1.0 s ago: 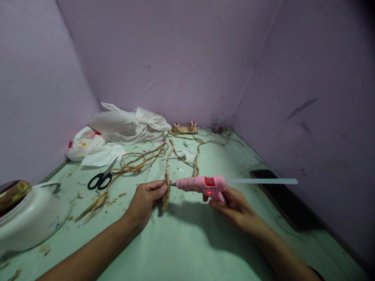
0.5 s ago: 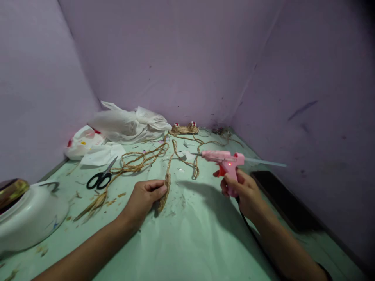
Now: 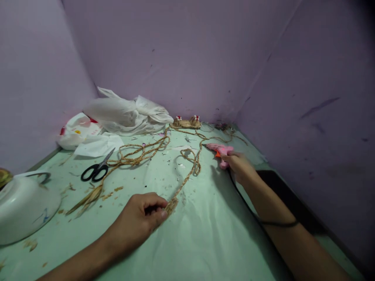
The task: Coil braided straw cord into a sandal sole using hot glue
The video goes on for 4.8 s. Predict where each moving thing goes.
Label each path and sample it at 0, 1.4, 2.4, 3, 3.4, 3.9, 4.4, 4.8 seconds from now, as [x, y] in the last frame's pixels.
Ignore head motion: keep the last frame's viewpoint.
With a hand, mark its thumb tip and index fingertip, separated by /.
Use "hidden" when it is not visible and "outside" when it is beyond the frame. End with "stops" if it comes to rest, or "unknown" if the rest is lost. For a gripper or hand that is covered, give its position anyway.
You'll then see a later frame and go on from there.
coiled braided straw cord: [170, 208] [156, 206] [162, 206] [164, 207] [160, 201] [179, 188] [219, 146] [253, 139]
left hand: [170, 212]/[169, 216] [165, 199]/[162, 201] [167, 198]/[163, 201] [170, 200]/[165, 201] [167, 196]/[166, 198] [177, 187]/[178, 190] [216, 186]/[213, 163] [132, 132]/[136, 137]
right hand: [218, 149]/[218, 147] [183, 196]/[182, 202] [179, 202]/[171, 200] [176, 205]/[176, 213] [180, 201]/[171, 201] [184, 191]/[175, 184] [221, 148]/[223, 141] [241, 140]/[242, 134]

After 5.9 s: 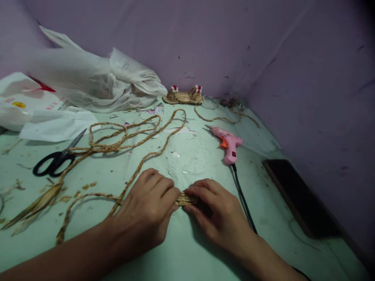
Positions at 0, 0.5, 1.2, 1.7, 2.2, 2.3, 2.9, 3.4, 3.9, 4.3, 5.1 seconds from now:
coiled braided straw cord: [184, 200] [185, 199] [183, 198] [183, 198] [184, 199] [184, 199] [183, 198] [169, 196] stops
left hand: [173, 200]/[178, 200] [176, 203]/[179, 206] [173, 202]/[175, 209] [175, 196]/[173, 205] [178, 201]/[183, 198] [179, 200]/[184, 197] [178, 205]/[184, 193] [162, 192]/[167, 192] [160, 192]/[169, 194] [163, 192]/[173, 192] [165, 194]/[173, 193]
right hand: [189, 205]/[185, 194] [195, 205]/[183, 194] [193, 205]/[184, 196] [186, 203]/[184, 200] [189, 205]/[186, 197] [192, 209]/[188, 189] [193, 206]/[191, 193] [180, 200]/[176, 194] [181, 201]/[175, 195] [183, 197]/[176, 192] [183, 194]/[177, 188]

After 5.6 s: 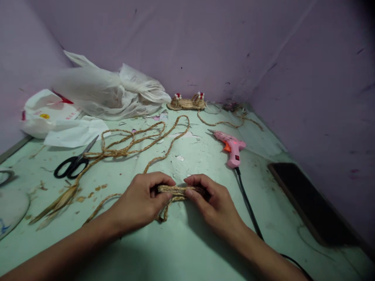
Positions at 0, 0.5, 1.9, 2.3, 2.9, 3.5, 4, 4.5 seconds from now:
pink hot glue gun: [232, 144] [232, 144] [230, 166] [226, 176] [219, 190] [217, 191] [219, 189] hidden
coiled braided straw cord: [178, 192] [181, 193] [170, 183] [169, 184] [170, 186] [171, 187] [171, 185] [172, 184]
left hand: [171, 193]/[175, 190] [171, 191]/[173, 188] [160, 183]/[166, 177] [160, 184]/[163, 179] [162, 186]/[166, 183] [164, 187]/[169, 185] [163, 186]/[167, 183] [161, 185]/[165, 183]
right hand: [188, 190]/[184, 184] [200, 183]/[196, 183] [231, 187]/[224, 191] unknown

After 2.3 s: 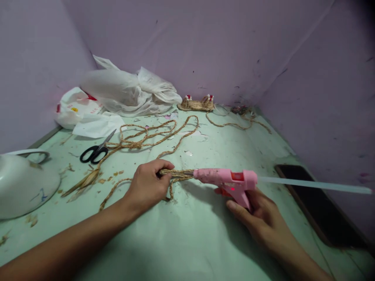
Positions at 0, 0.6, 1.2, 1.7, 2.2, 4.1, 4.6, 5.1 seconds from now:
pink hot glue gun: [232, 170] [225, 184] [223, 184] [225, 183] hidden [237, 158] stops
coiled braided straw cord: [178, 175] [179, 176] [180, 177] [180, 175] [181, 174] [181, 169] [181, 175] [187, 175]

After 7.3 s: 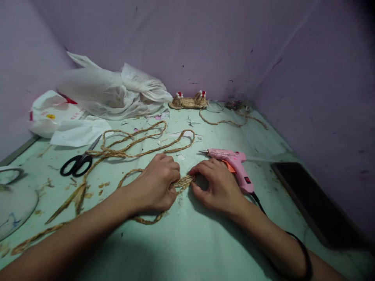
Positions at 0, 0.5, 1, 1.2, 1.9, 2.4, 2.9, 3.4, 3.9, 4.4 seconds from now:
left hand: [169, 187]/[171, 191] [170, 187]/[171, 195] [168, 188]/[172, 195] [168, 188]/[173, 195] [169, 187]/[175, 195] [173, 186]/[172, 192] [173, 186]/[175, 194] [176, 191]/[172, 192] [162, 181]/[167, 177] [168, 179]/[167, 184]
right hand: [194, 183]/[190, 178] [195, 185]/[190, 180] [195, 184]/[190, 179] [195, 184]/[190, 178] [194, 184]/[189, 177] [194, 183]/[190, 177] [194, 183]/[189, 177] [194, 186]/[192, 177] [231, 175]/[244, 174] [236, 177]/[238, 178]

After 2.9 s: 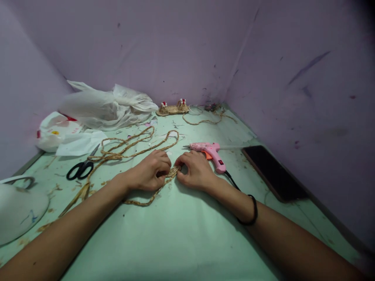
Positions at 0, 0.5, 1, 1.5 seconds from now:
coiled braided straw cord: [172, 173] [170, 171] [168, 172] [166, 168]
left hand: [163, 175]/[165, 181] [164, 177]/[162, 178] [154, 173]/[158, 170] [158, 169]/[158, 175]
right hand: [180, 171]/[176, 168] [180, 174]/[178, 167] [209, 162]/[220, 159] [213, 163]/[216, 164]

